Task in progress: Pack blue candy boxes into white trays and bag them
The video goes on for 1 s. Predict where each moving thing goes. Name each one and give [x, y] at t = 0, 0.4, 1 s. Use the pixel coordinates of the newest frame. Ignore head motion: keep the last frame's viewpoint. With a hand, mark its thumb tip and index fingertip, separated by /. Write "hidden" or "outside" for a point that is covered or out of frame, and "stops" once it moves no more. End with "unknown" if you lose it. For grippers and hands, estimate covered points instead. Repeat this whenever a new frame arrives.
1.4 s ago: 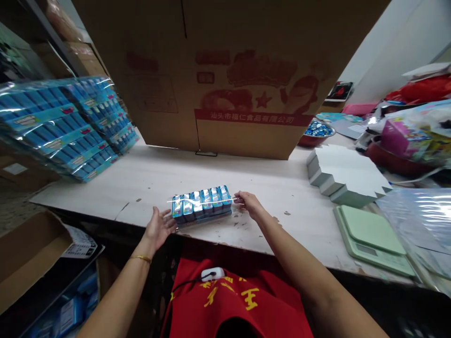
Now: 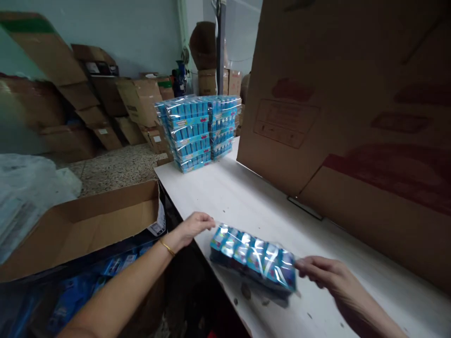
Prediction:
bagged tray of blue candy boxes: [252, 260] [168, 174] [168, 163]
left hand: [218, 225]/[215, 227] [155, 157]/[154, 160] [154, 158]/[155, 156]
right hand: [297, 262]/[298, 272] [182, 173]/[182, 176] [172, 185]/[175, 180]

